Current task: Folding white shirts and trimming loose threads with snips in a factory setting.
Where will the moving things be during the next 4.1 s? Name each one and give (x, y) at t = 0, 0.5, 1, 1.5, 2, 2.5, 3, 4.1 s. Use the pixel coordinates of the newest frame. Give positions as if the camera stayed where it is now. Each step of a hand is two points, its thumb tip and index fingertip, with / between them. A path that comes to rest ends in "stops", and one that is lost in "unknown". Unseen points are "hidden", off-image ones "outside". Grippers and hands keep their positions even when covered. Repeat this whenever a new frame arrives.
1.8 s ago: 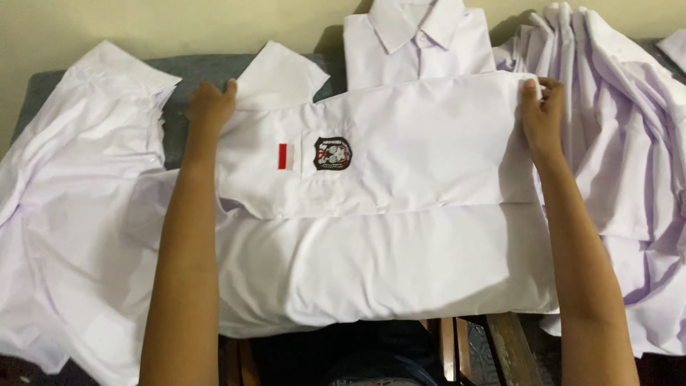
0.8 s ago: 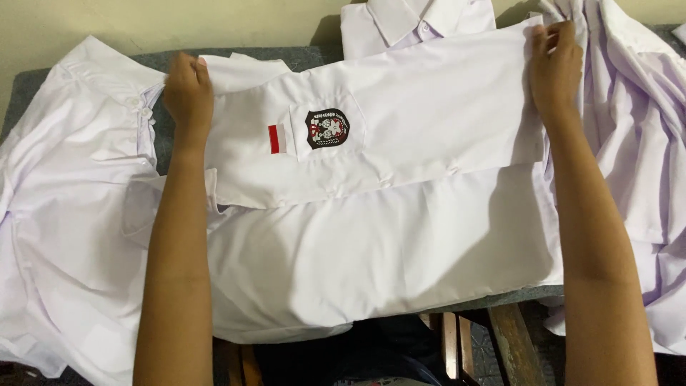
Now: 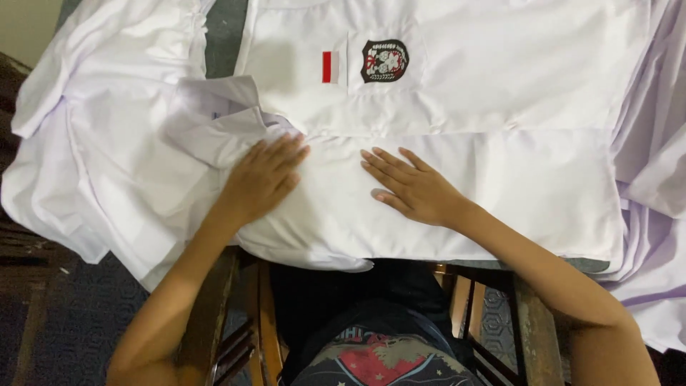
left hand: (297, 176)/(310, 151) (285, 171)/(292, 144) (290, 170)/(294, 142) (291, 170)/(295, 141) (292, 172)/(295, 142) (294, 171)/(295, 141) (292, 172)/(294, 140) (320, 177)/(332, 155)
right hand: (375, 197)/(363, 165) (418, 214)/(404, 187) (319, 249)/(303, 211) (314, 278)/(309, 222) (361, 262)/(349, 218) (524, 217)/(538, 187) (624, 207)/(629, 224) (553, 184)/(560, 180)

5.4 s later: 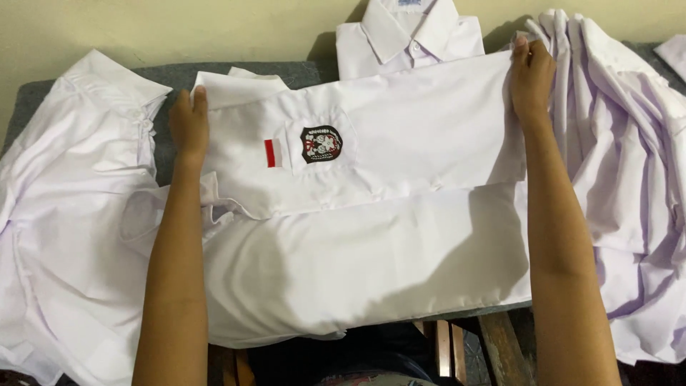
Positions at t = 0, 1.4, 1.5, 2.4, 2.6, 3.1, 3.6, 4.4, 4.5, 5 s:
left hand: (200, 87)/(198, 106) (411, 120)/(408, 85) (412, 120)/(409, 84) (408, 118)/(409, 82) (411, 120)/(408, 84) (411, 119)/(409, 83) (412, 119)/(410, 84) (411, 118)/(410, 83) (410, 119)/(410, 83) (410, 121)/(414, 92)
right hand: (522, 35)/(520, 63) (517, 88)/(512, 77) (555, 83)/(533, 82) (543, 87)/(535, 74) (426, 113)/(423, 91) (515, 86)/(531, 76) (483, 98)/(478, 79) (551, 81)/(546, 82) (520, 89)/(533, 81) (544, 81)/(546, 77)

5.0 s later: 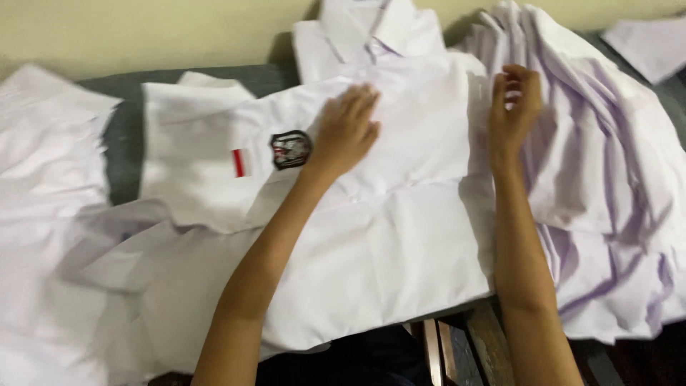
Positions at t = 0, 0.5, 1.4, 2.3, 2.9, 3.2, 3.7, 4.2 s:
left hand: (377, 123)/(378, 94) (194, 229)/(176, 224) (186, 236)/(171, 228) (181, 232)/(174, 234) (175, 238)/(169, 242) (165, 239)/(167, 252) (164, 232)/(166, 246) (171, 232)/(170, 242)
right hand: (503, 76)/(504, 72) (239, 199)/(231, 192) (197, 220)/(203, 217) (198, 236)/(208, 224) (188, 237)/(205, 232) (195, 229)/(211, 224) (199, 222)/(209, 219) (203, 219)/(209, 218)

